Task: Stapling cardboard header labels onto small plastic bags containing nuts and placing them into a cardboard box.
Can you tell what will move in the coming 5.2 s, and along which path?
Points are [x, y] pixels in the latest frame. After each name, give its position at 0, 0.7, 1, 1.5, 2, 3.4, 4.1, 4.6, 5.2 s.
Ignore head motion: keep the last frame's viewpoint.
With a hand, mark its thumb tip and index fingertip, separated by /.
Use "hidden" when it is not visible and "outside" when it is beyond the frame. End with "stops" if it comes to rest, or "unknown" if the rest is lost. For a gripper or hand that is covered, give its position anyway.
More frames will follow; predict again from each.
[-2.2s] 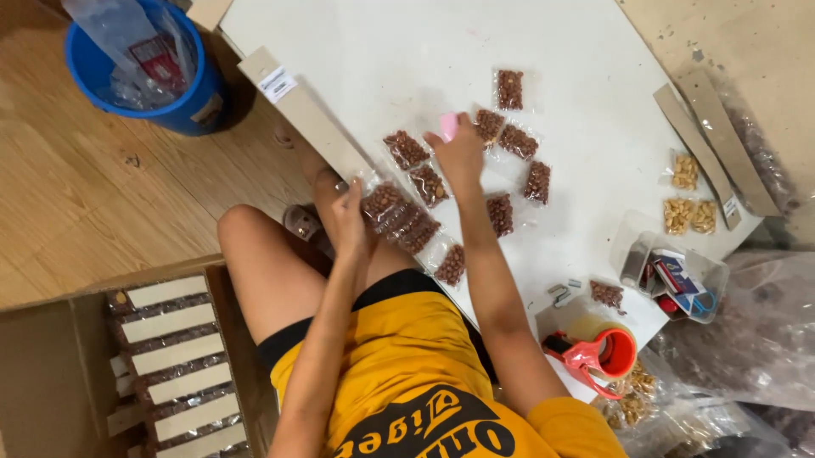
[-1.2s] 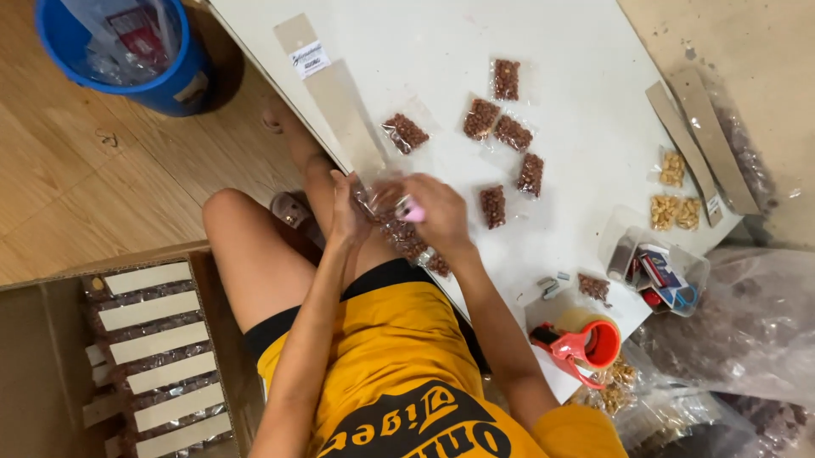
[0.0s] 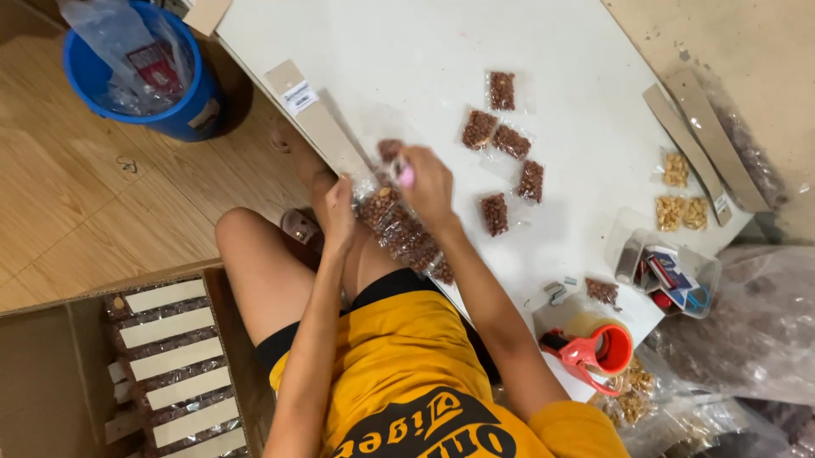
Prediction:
pink stapler: [402, 173] [378, 121] [440, 119] [510, 132] [456, 165] [464, 179] [407, 118] [498, 170] [412, 135]
labeled cardboard strip: [346, 163] [351, 149] [346, 170] [331, 179] [322, 183] [368, 176] [381, 173] [394, 196] [405, 195]
packet of brown nuts: [391, 153] [376, 176] [369, 186] [345, 186] [327, 184] hidden hidden hidden hidden
packet of brown nuts: [479, 129] [479, 129] [479, 129] [460, 141] [447, 146] [390, 195] [396, 197] [400, 198] hidden
packet of brown nuts: [511, 141] [511, 141] [511, 141] [511, 141] [511, 141] [511, 141] [511, 141] [515, 143] [408, 179]
left hand: [347, 178]/[358, 187] [381, 184]/[378, 203] [357, 168]/[357, 179] [328, 170]/[331, 181] [313, 172]/[322, 178] [361, 181]/[368, 182] [397, 187]/[385, 207] [393, 174]/[395, 181] [395, 173]/[400, 193]
right hand: [395, 167]/[399, 158] [351, 116]/[369, 118] [435, 131]/[446, 108] [491, 133]/[497, 135] [454, 174]/[454, 153] [428, 201]/[435, 173] [384, 115]/[395, 122] [510, 165]/[508, 159] [388, 158]/[398, 124]

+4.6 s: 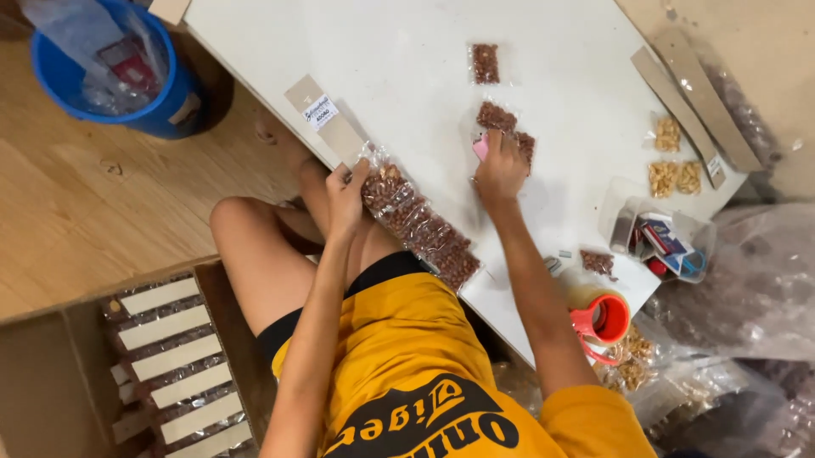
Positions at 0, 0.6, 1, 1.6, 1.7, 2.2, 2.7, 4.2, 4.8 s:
pink stapler: [481, 148] [386, 115] [381, 95] [480, 76] [461, 89] [413, 110] [404, 91] [465, 139] [473, 142]
labeled cardboard strip: [376, 181] [386, 178] [385, 182] [395, 192] [393, 193] [388, 199] [402, 201] [351, 191] [351, 194]
packet of brown nuts: [497, 118] [386, 162] [384, 179] [377, 171] [370, 169] hidden hidden hidden hidden
packet of brown nuts: [485, 64] [485, 64] [485, 64] [481, 55] [443, 69] [365, 164] [389, 161] hidden hidden
packet of brown nuts: [526, 148] [526, 148] [526, 148] [526, 148] [526, 148] [526, 148] [526, 148] [489, 116] [487, 118]
left hand: [372, 157]/[376, 165] [374, 157]/[381, 177] [373, 161]/[379, 178] [357, 155]/[362, 166] [354, 153]/[360, 166] [357, 156]/[364, 177] [381, 154]/[383, 160] [297, 161]/[303, 172] [295, 164]/[302, 173]
right hand: [492, 142]/[491, 136] [363, 140]/[371, 105] [356, 86]/[365, 98] [473, 78]/[492, 63] [456, 96]/[468, 71] [388, 116]/[396, 105] [374, 94]/[390, 87] [469, 133]/[472, 128] [472, 138]/[476, 130]

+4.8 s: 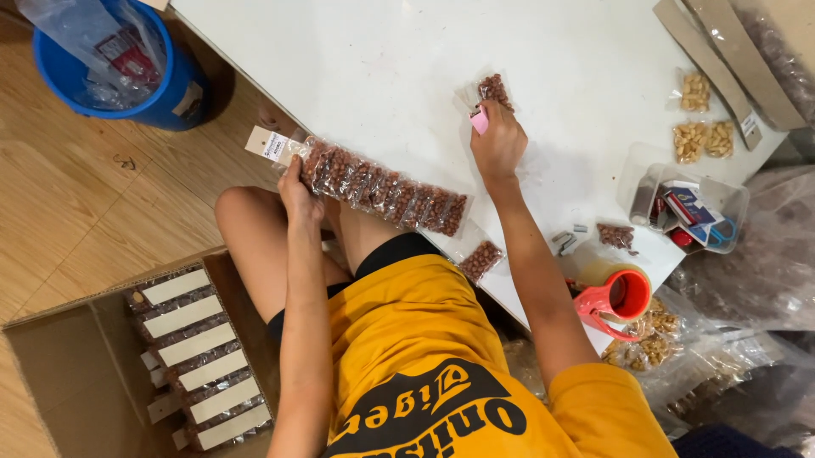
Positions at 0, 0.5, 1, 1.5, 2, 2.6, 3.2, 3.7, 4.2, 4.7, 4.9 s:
pink stapler: [479, 120] [479, 121] [404, 118] [359, 75] [438, 144] [421, 260] [434, 260] [439, 228] [409, 257] [415, 262] [418, 254]
labeled cardboard strip: [357, 181] [356, 179] [401, 185] [392, 187] [403, 181] [409, 177] stops
packet of brown nuts: [493, 93] [493, 93] [375, 164] [379, 152] [382, 141] [390, 146] stops
left hand: [296, 154]/[303, 163] [296, 154]/[303, 164] [309, 156]/[349, 141] [364, 149]/[376, 136] [415, 194]/[411, 154] [382, 204]/[409, 217] [406, 191]/[432, 207] [409, 189]/[427, 188] [380, 183]/[407, 209] [400, 188]/[420, 218] [386, 188]/[413, 204]
right hand: [478, 115]/[482, 106] [480, 118]/[482, 108] [370, 139]/[379, 111] [330, 75]/[343, 59] [457, 111]/[433, 107] [595, 228]/[584, 224] [408, 214]/[412, 192] [419, 202]/[426, 195] [417, 266]/[424, 248] [405, 237]/[425, 206] [422, 313]/[416, 214]

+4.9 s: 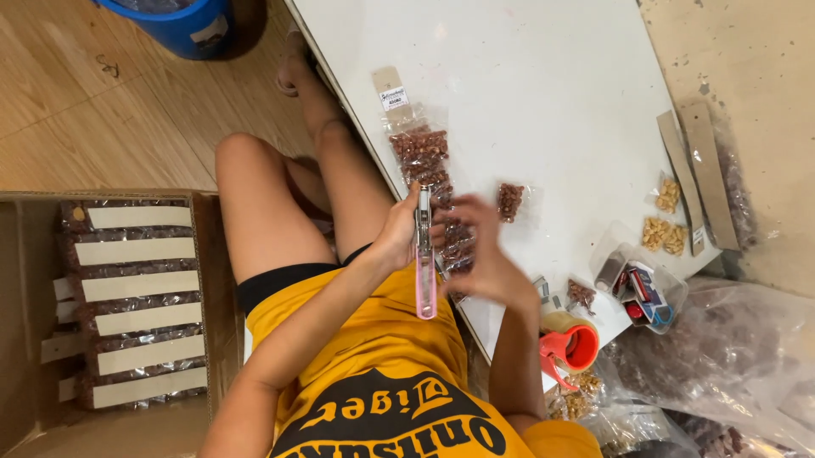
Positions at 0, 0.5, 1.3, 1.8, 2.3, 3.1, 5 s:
pink stapler: [425, 252] [503, 214] [455, 133] [485, 156] [480, 151] [561, 119] [471, 262]
labeled cardboard strip: [428, 178] [428, 178] [428, 183] [429, 191] [445, 196] [456, 202] hidden
packet of brown nuts: [419, 145] [419, 145] [415, 143] [453, 155] [438, 157] hidden hidden
left hand: [416, 182]/[436, 205] [401, 148]/[395, 138] [392, 124]/[378, 121] [381, 113]/[400, 124] [442, 132]/[443, 133] [445, 185]/[458, 184] unknown
right hand: [435, 303]/[449, 212] [504, 219]/[529, 211] [422, 138]/[450, 131] [460, 150]/[477, 139] [449, 150]/[463, 143] [584, 107]/[559, 95] [457, 268]/[481, 257]

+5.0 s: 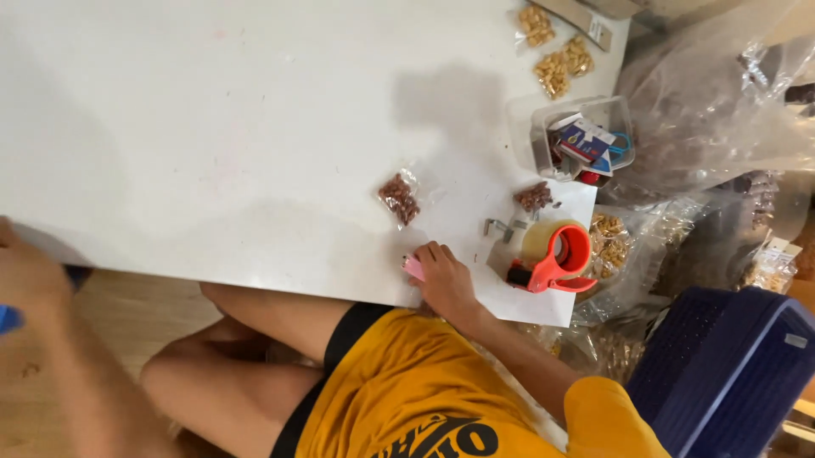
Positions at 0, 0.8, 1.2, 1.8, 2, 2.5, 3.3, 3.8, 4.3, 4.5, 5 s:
pink stapler: [414, 267] [374, 250] [367, 234] [393, 227] [392, 256] [349, 261] hidden hidden [416, 162] [416, 162] [440, 161]
labeled cardboard strip: hidden [286, 174] [252, 175] [223, 191] [224, 206] [206, 200] [121, 204] [180, 232] [105, 196] [126, 200] [205, 204]
packet of brown nuts: [399, 198] [399, 198] [399, 198] [391, 187] [363, 211] [329, 260] [287, 247] [296, 249] [282, 242] [293, 247] [344, 265]
packet of brown nuts: hidden [362, 275] [353, 266] [349, 259] [342, 258] [342, 261] hidden hidden hidden hidden [358, 269]
packet of brown nuts: outside outside outside outside outside outside outside outside [291, 171] [336, 229] [336, 229]
packet of brown nuts: outside outside outside outside outside outside outside outside [308, 104] [341, 160] [341, 160]
packet of brown nuts: outside outside outside outside outside outside outside outside [353, 136] [388, 197] [388, 197]
right hand: [408, 283]/[418, 256] [350, 259]/[366, 224] [336, 231]/[359, 202] [382, 227]/[393, 198] [387, 237]/[382, 226] [334, 235]/[345, 217] [373, 131]/[402, 103] outside [292, 184]/[284, 130] [381, 195]/[404, 142] [429, 179]/[442, 171]

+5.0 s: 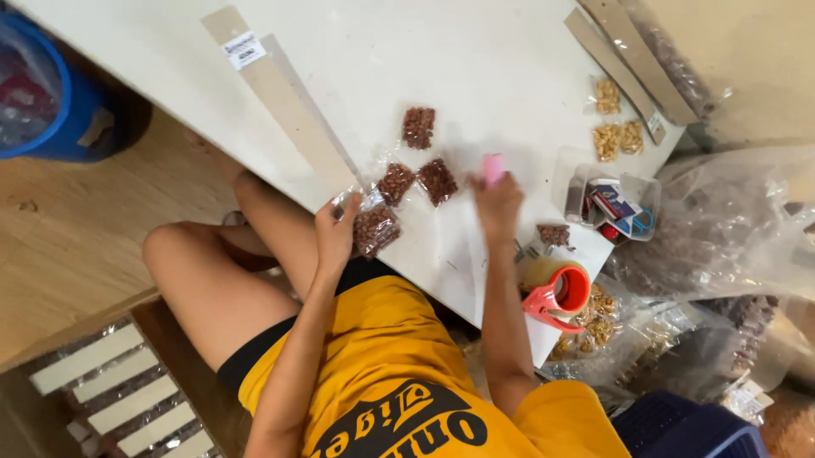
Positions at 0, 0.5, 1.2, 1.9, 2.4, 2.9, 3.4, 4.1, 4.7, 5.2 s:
pink stapler: [493, 170] [424, 224] [391, 163] [411, 168] [373, 188] [361, 141] [502, 179] [506, 174] stops
labeled cardboard strip: [290, 112] [312, 111] [316, 100] [254, 142] [268, 135] [294, 125] [313, 146] stops
cardboard strip with nut packets: [652, 57] [652, 57] [652, 57] [652, 57] [652, 57] [652, 57] [652, 57] [653, 93] outside [368, 207]
packet of brown nuts: [395, 183] [395, 183] [391, 185] [388, 187] [350, 208] hidden hidden hidden hidden hidden
packet of brown nuts: [437, 181] [393, 209] [371, 221] [350, 216] hidden hidden hidden hidden hidden hidden
left hand: [359, 198]/[359, 203] [352, 188]/[361, 195] [366, 206]/[361, 232] [336, 199]/[340, 205] [336, 195]/[346, 204] [356, 203]/[360, 218] [356, 182]/[327, 151] [347, 176]/[351, 156] [343, 186]/[339, 167] [330, 200]/[338, 184]
right hand: [476, 181]/[490, 180] [413, 211]/[415, 198] [371, 147]/[385, 146] [391, 188]/[406, 165] [349, 207]/[364, 182] [336, 133]/[350, 140] [496, 146]/[529, 152] [628, 86]/[642, 61] [674, 40]/[691, 53] [390, 238]/[398, 224]

